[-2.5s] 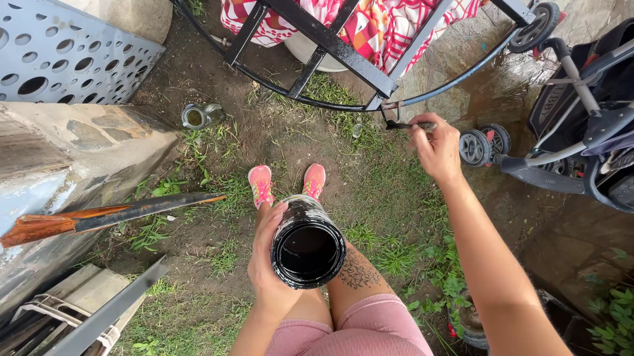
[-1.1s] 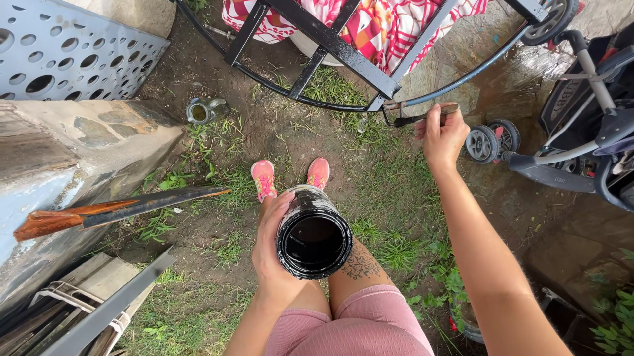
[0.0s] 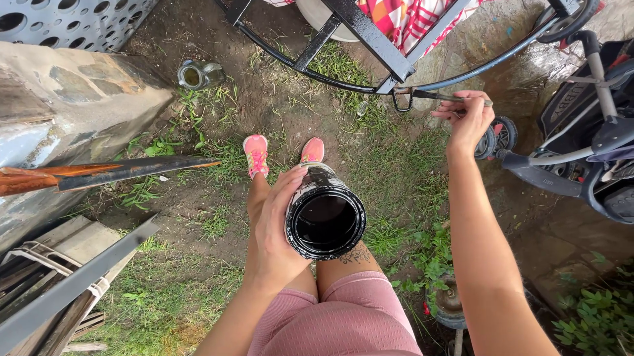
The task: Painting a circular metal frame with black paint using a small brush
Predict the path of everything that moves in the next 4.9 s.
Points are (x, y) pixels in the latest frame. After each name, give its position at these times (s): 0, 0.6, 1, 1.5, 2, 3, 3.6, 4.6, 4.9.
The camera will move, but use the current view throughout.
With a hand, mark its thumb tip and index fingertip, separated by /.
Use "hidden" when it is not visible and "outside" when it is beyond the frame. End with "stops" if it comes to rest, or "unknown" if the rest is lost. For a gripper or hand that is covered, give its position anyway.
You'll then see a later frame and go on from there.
open can of black paint: (324, 214) (326, 207) (322, 199) (301, 203) (261, 226) (383, 240) (396, 245) stops
small paintbrush: (451, 98) (446, 83) (436, 96) (434, 113) (427, 125) (426, 90) (422, 95) (430, 84) (422, 85)
left hand: (326, 214)/(298, 182) (325, 210)/(299, 176) (328, 207)/(295, 166) (303, 205)/(280, 167) (269, 232)/(238, 192) (398, 254)/(359, 215) (413, 252)/(372, 220) (411, 249)/(375, 229) (413, 252)/(376, 229)
right hand: (469, 96)/(459, 96) (464, 77)/(455, 82) (450, 99)/(441, 95) (449, 111)/(442, 116) (438, 133)/(429, 125) (436, 93)/(431, 89) (429, 97)/(428, 94) (438, 87)/(433, 82) (430, 89)/(428, 82)

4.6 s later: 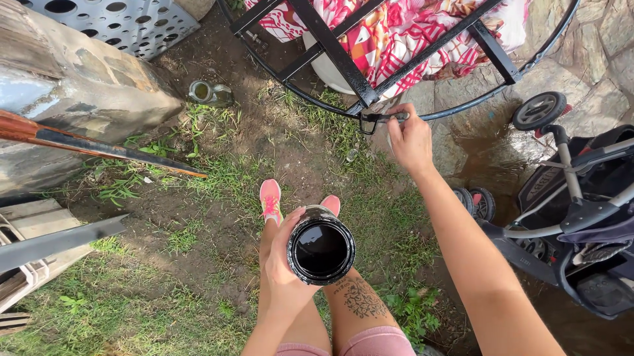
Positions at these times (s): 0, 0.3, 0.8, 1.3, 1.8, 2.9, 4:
open can of black paint: (320, 246) (321, 248) (327, 258) (327, 262) (336, 244) (361, 217) (343, 216)
small paintbrush: (386, 118) (379, 117) (364, 111) (375, 107) (435, 297) (426, 231) (417, 126)
left hand: (333, 255)/(296, 219) (335, 259)/(298, 222) (339, 268)/(303, 230) (342, 275)/(306, 233) (333, 246)/(315, 222) (363, 224)/(339, 192) (351, 219)/(320, 190)
right hand: (393, 121)/(390, 117) (385, 120)/(385, 116) (363, 115)/(368, 108) (378, 109)/(380, 105) (446, 325)/(448, 302) (451, 223)/(446, 233) (434, 122)/(429, 126)

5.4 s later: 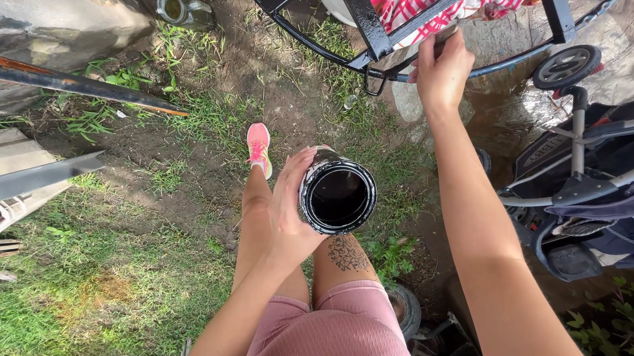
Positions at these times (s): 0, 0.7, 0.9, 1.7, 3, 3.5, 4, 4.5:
open can of black paint: (337, 192) (337, 193) (339, 194) (347, 204) (305, 214) (304, 214) (308, 217) (324, 234)
small paintbrush: (420, 54) (418, 87) (427, 84) (410, 98) (396, 61) (395, 69) (382, 113) (393, 113)
left hand: (348, 206)/(311, 161) (345, 196)/(311, 162) (345, 196)/(314, 164) (347, 200)/(324, 173) (314, 222)/(277, 183) (315, 223)/(277, 186) (315, 219)/(284, 187) (333, 246)/(299, 202)
right hand: (434, 33)/(432, 49) (433, 81)/(426, 87) (443, 81)/(437, 84) (419, 98)/(416, 96) (394, 50)/(406, 54) (399, 57)/(400, 66) (380, 134)/(383, 127) (389, 128)/(393, 119)

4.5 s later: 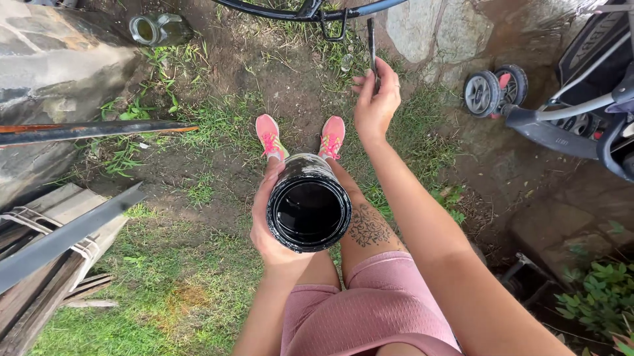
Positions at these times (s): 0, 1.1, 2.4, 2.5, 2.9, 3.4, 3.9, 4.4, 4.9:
open can of black paint: (308, 205) (314, 182) (321, 29) (330, 20) (302, 2) outside outside outside outside
small paintbrush: (372, 54) (491, 156) (419, 79) (426, 67) (425, 3) (413, 16) (396, 16) (409, 2) (406, 20)
left hand: (322, 214)/(272, 178) (324, 191)/(278, 156) (327, 52)/outside (334, 44)/outside (314, 21)/outside (290, 12)/outside (279, 11)/outside (272, 0)/outside (278, 7)/outside
right hand: (373, 72)/(375, 60) (535, 164)/(521, 161) (455, 41)/(439, 61) (462, 39)/(445, 50) outside (408, 13)/(416, 9) (410, 21)/(404, 17) (424, 3)/(419, 1) (415, 26)/(413, 23)

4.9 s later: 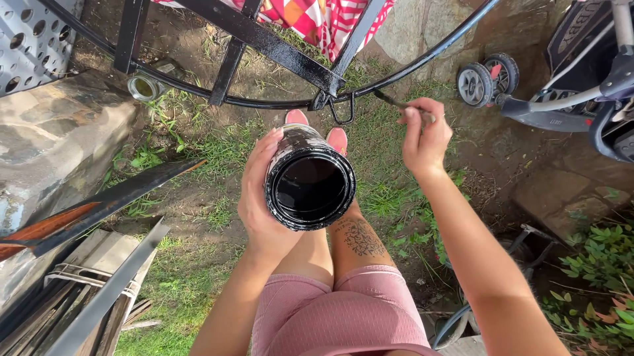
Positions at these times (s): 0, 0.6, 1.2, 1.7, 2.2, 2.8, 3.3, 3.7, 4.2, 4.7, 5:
open can of black paint: (308, 180) (310, 179) (335, 185) (418, 187) (450, 193) (372, 229) (393, 226) (403, 213) (433, 195) (435, 191) (439, 188)
small paintbrush: (404, 106) (416, 95) (432, 76) (497, 30) (539, 19) (394, 95) (510, 30) (493, 42) (492, 55) (486, 60) (457, 83)
left hand: (310, 176)/(274, 148) (311, 182)/(276, 146) (334, 180)/(300, 156) (431, 192)/(378, 158) (449, 199)/(408, 171) (428, 229)/(334, 210) (440, 228)/(347, 210) (446, 215)/(358, 196) (456, 200)/(386, 176) (460, 194)/(390, 171) (479, 196)/(393, 169)
right hand: (413, 111)/(410, 108) (417, 104)/(421, 95) (419, 88)/(430, 79) (494, 36)/(497, 33) (552, 19)/(543, 20) (405, 90)/(400, 90) (533, 20)/(522, 24) (488, 48)/(496, 43) (501, 62)/(495, 60) (493, 70)/(493, 63) (459, 92)/(459, 85)

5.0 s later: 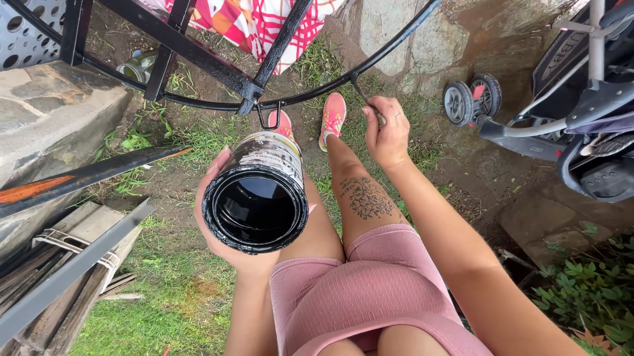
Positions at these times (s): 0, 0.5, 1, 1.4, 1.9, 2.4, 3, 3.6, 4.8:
open can of black paint: (258, 195) (263, 192) (277, 182) (343, 162) (378, 162) (369, 163) (337, 174) (336, 174) (323, 184)
small paintbrush: (368, 100) (360, 105) (479, 32) (478, 257) (491, 195) (506, 139) (473, 10) (449, 26) (440, 43)
left hand: (300, 206)/(211, 173) (285, 193)/(218, 166) (296, 186)/(235, 158) (354, 170)/(316, 136) (358, 180)/(347, 136) (364, 169)/(337, 130) (336, 176)/(302, 146) (334, 174)/(300, 144) (334, 193)/(288, 155)
right hand: (368, 109)/(370, 103) (356, 113)/(360, 105) (499, 42)/(494, 35) (505, 244)/(488, 270) (550, 193)/(498, 202) (585, 142)/(541, 135) (489, 9)/(485, 9) (440, 34)/(449, 25) (444, 50)/(443, 45)

